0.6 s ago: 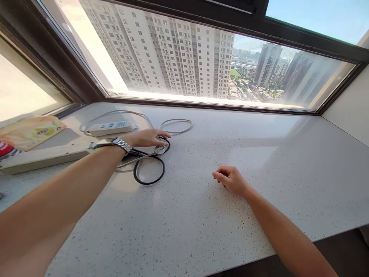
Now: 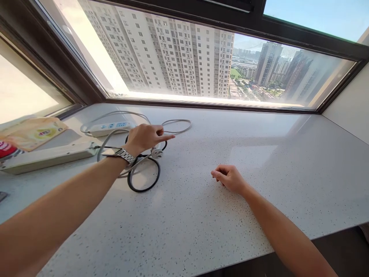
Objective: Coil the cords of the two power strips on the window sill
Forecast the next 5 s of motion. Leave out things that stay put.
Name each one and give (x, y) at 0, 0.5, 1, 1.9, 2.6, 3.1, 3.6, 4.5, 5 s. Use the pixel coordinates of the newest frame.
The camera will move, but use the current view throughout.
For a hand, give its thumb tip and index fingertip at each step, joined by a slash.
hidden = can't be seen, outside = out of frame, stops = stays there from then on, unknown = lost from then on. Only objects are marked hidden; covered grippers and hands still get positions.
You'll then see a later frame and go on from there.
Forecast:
small white power strip with grey cord: (111, 129) (109, 129) (108, 128) (102, 128) (111, 131) (104, 123) (131, 99) (207, 169) (175, 148)
black cord and plug of the long power strip: (145, 159) (146, 174) (136, 175) (151, 177) (127, 147) (118, 142) stops
left hand: (173, 136)/(159, 139) (163, 163)/(157, 165) (161, 160)/(152, 156) (180, 157)/(178, 151) (161, 153)/(161, 154) (139, 127)/(126, 125) (140, 98)/(130, 92) (204, 178)/(206, 160) (173, 154)/(169, 148)
right hand: (211, 172)/(215, 180) (212, 172)/(216, 180) (212, 171)/(217, 180) (220, 136)/(221, 138) (331, 131)/(341, 126) (315, 153)/(325, 151) (320, 156)/(330, 157) (252, 149)/(252, 151) (250, 149)/(249, 148)

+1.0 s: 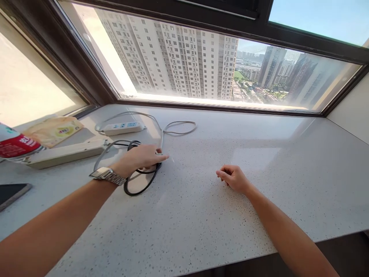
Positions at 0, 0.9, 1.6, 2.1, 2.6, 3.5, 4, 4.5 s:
small white power strip with grey cord: (122, 128) (118, 128) (123, 130) (119, 123) (144, 101) (211, 168) (182, 148) (176, 147)
black cord and plug of the long power strip: (146, 172) (160, 174) (138, 145) (129, 141) stops
left hand: (168, 159)/(160, 155) (186, 157)/(184, 151) (168, 153)/(168, 153) (149, 127)/(136, 125) (151, 100)/(141, 94) (209, 178)/(210, 160) (180, 153)/(175, 148) (174, 152)/(170, 150)
right hand: (217, 171)/(221, 180) (225, 137)/(226, 139) (336, 135)/(347, 129) (320, 156)/(330, 155) (325, 159)/(335, 160) (256, 151)/(256, 152) (254, 151)/(253, 149) (291, 158)/(286, 153)

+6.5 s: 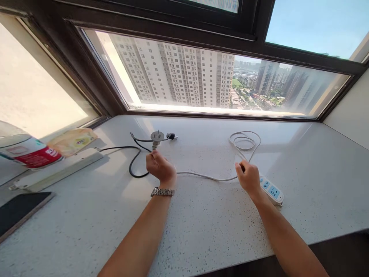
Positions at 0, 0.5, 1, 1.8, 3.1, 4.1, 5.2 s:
small white power strip with grey cord: (269, 189) (270, 177) (268, 129) (269, 136) (290, 170) (264, 193) (281, 195)
left hand: (154, 153)/(160, 159) (175, 152)/(175, 160) (199, 156)/(195, 171) (154, 149)/(154, 164) (194, 147)/(197, 168) (227, 170)/(219, 183) (99, 120)/(101, 141)
right hand: (236, 166)/(239, 176) (250, 172)/(247, 169) (247, 168)/(250, 158) (247, 160)/(258, 171) (220, 180)/(235, 184) (236, 166)/(234, 179) (257, 172)/(251, 167)

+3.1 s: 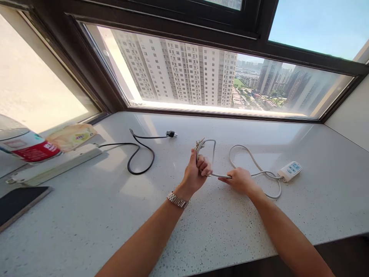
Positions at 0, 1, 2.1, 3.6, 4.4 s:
small white power strip with grey cord: (290, 171) (263, 194) (280, 196) (253, 175) (246, 189)
left hand: (194, 146)/(196, 166) (227, 170)/(218, 182) (97, 115)/(99, 136) (219, 167)/(216, 175) (126, 129)/(145, 162)
right hand: (219, 180)/(234, 184) (236, 165)/(233, 179) (256, 173)/(251, 167) (211, 184)/(215, 191) (262, 165)/(261, 170)

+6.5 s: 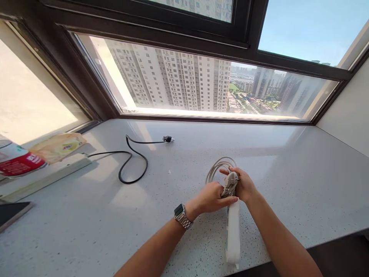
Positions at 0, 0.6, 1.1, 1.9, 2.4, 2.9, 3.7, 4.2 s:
small white power strip with grey cord: (233, 229) (234, 230) (263, 187) (324, 175) (332, 187) (337, 190) stops
black cord and plug of the long power strip: (133, 154) (133, 154) (133, 154) (133, 154) (133, 154) (132, 151) (177, 175) (215, 165)
left hand: (236, 199)/(216, 198) (238, 203)/(228, 195) (209, 168)/(211, 178) (221, 175)/(220, 187) (206, 168)/(205, 175) (170, 151)/(166, 147) (228, 171)/(230, 176) (189, 156)/(182, 173)
right hand: (229, 166)/(228, 170) (223, 171)/(225, 164) (272, 151)/(274, 152) (303, 164)/(295, 159) (297, 166)/(297, 157) (291, 174)/(291, 169) (253, 163)/(246, 168) (224, 185)/(236, 188)

